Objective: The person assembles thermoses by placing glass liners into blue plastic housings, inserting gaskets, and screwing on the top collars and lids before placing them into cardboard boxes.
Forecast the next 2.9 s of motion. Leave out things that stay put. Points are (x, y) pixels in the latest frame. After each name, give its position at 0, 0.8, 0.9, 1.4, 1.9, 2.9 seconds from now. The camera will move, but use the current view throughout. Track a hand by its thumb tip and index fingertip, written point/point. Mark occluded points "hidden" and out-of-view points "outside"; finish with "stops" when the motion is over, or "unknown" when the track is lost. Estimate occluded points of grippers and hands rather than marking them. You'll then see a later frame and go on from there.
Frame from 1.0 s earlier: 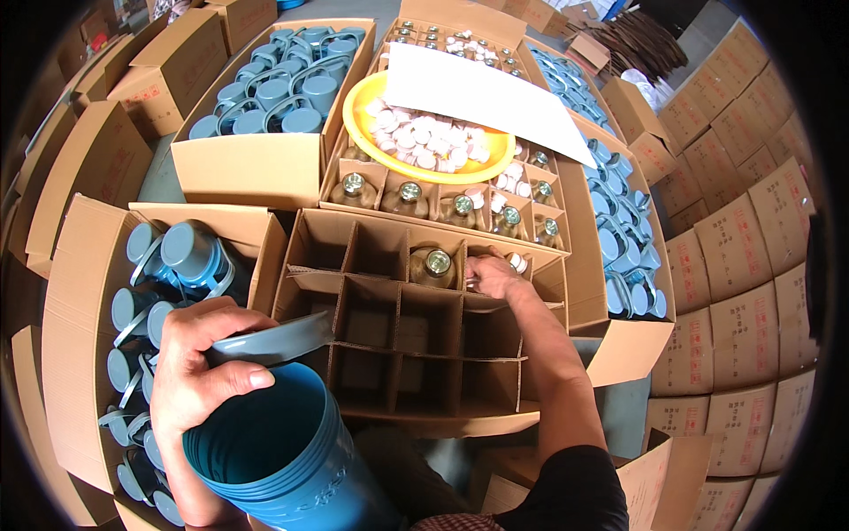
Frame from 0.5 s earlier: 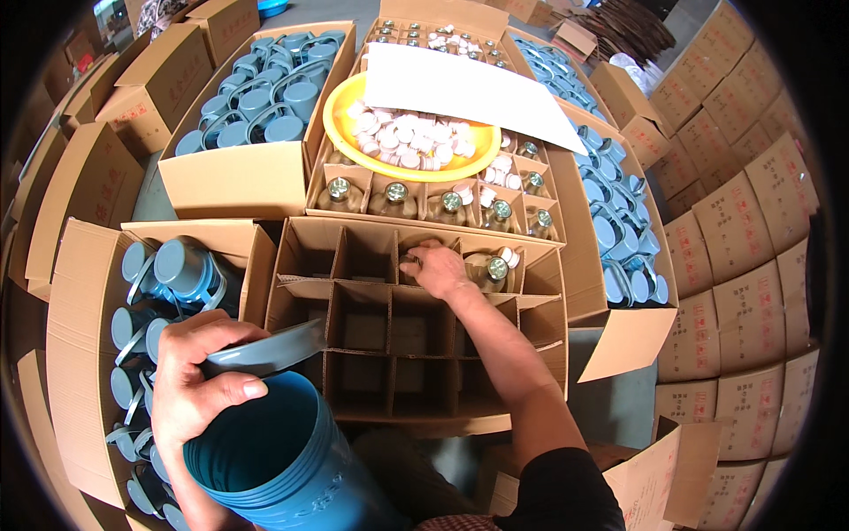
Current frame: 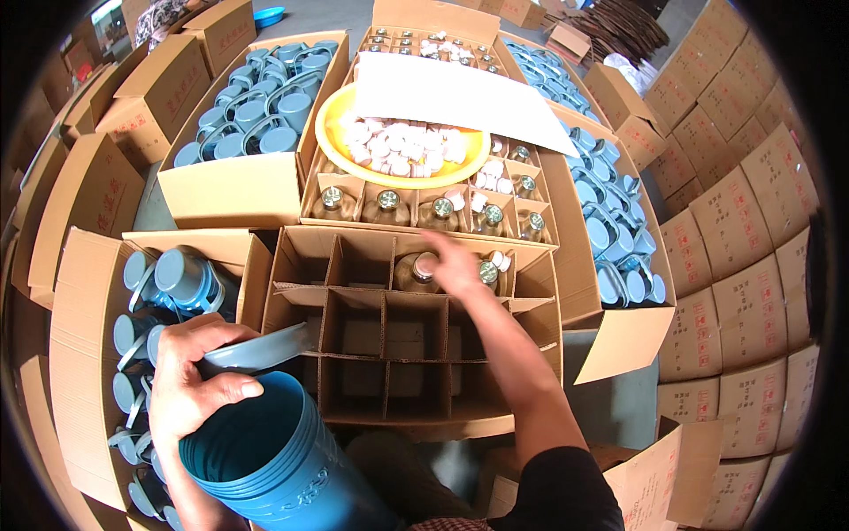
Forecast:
blue plastic thermos housing: (276, 462) (278, 461) (286, 454) (297, 440) (333, 484) (333, 484)
grey-blue thermos top collar: (257, 350) (264, 348) (280, 342) (289, 335) (256, 297) (125, 512)
silvery glass liner: (486, 276) (486, 276) (486, 276) (464, 271) (462, 296) hidden
left hand: (268, 396)/(253, 339) (275, 394)/(262, 338) (288, 386)/(275, 333) (294, 368)/(288, 327) (211, 302)/(244, 291) (163, 526)/(189, 499)
right hand: (427, 263)/(428, 236) (491, 274)/(495, 260) (482, 271)/(486, 253) (454, 262)/(459, 260) (489, 243)/(487, 189) (341, 521)/(207, 416)

